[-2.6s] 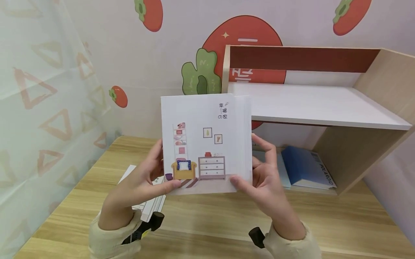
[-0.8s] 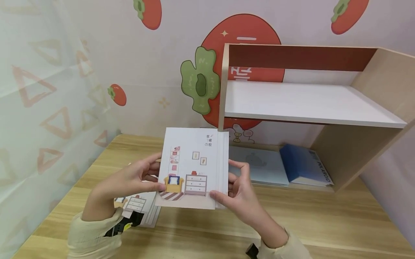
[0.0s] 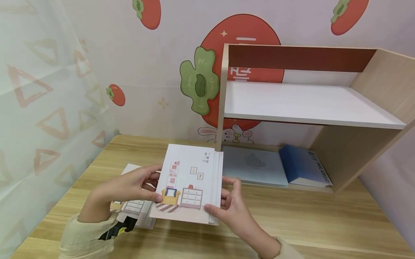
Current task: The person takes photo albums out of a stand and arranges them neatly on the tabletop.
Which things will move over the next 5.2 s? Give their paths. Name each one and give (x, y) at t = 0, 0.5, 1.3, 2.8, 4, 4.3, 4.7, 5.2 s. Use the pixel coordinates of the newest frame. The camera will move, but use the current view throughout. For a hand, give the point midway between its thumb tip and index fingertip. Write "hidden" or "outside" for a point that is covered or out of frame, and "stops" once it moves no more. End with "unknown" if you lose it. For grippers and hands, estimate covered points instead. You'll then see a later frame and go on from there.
stack of white albums with living-room illustration: (189, 183) (189, 185) (185, 192) (186, 205) (186, 207) (186, 207) (187, 210) (188, 211)
left hand: (167, 188) (166, 193) (163, 199) (159, 212) (161, 215) (160, 215) (160, 215) (163, 206)
right hand: (213, 192) (211, 197) (206, 203) (206, 214) (206, 219) (206, 221) (206, 221) (210, 216)

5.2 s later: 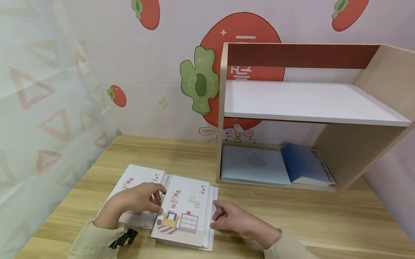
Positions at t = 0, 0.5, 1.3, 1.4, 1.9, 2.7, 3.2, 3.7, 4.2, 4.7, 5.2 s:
stack of white albums with living-room illustration: (186, 211) (196, 218) stops
light blue whale album: (255, 165) (255, 165) (255, 165) (255, 165) (255, 165) (255, 165) (256, 167) (255, 171) (255, 170) (256, 173) (258, 176)
left hand: (164, 206) (176, 194) (222, 183) (226, 182) (239, 176) (237, 181) (237, 183) (228, 184) stops
right hand: (212, 216) (225, 203) (265, 176) (269, 174) (282, 169) (282, 172) (284, 173) (288, 176) (287, 176) (288, 179) (291, 181)

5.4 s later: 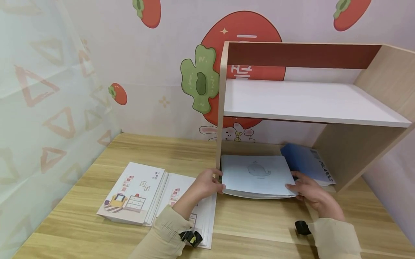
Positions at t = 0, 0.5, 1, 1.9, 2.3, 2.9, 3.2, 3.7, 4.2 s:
light blue whale album: (257, 175) (264, 172) (269, 168) (271, 169) (272, 171) (274, 173) (273, 179) (271, 187) (267, 193)
left hand: (225, 182) (229, 179) (231, 179) (230, 181) (229, 181) (227, 184) (227, 188) (225, 195) (222, 198)
right hand: (291, 180) (298, 176) (304, 172) (310, 174) (312, 174) (316, 175) (316, 181) (313, 188) (306, 194)

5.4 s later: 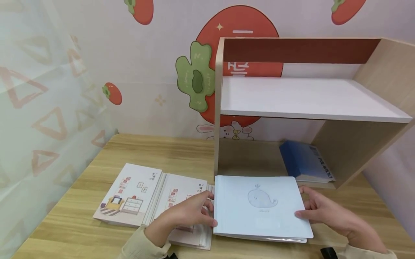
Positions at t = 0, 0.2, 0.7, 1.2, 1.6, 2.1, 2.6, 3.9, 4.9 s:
light blue whale album: (261, 207) (260, 209) (256, 212) (255, 214) (254, 216) stops
left hand: (217, 214) (215, 215) (213, 219) (212, 221) (212, 223) (212, 228) (212, 231) (217, 223) (247, 195)
right hand: (296, 205) (295, 208) (293, 213) (292, 218) (290, 219) (291, 220) (291, 218) (291, 213) (314, 182)

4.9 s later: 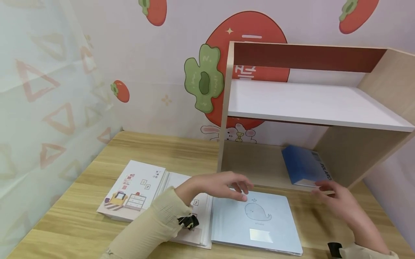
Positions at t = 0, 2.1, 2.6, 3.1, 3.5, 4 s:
left hand: (250, 196) (281, 182) (283, 183) (284, 187) (284, 182) (284, 180)

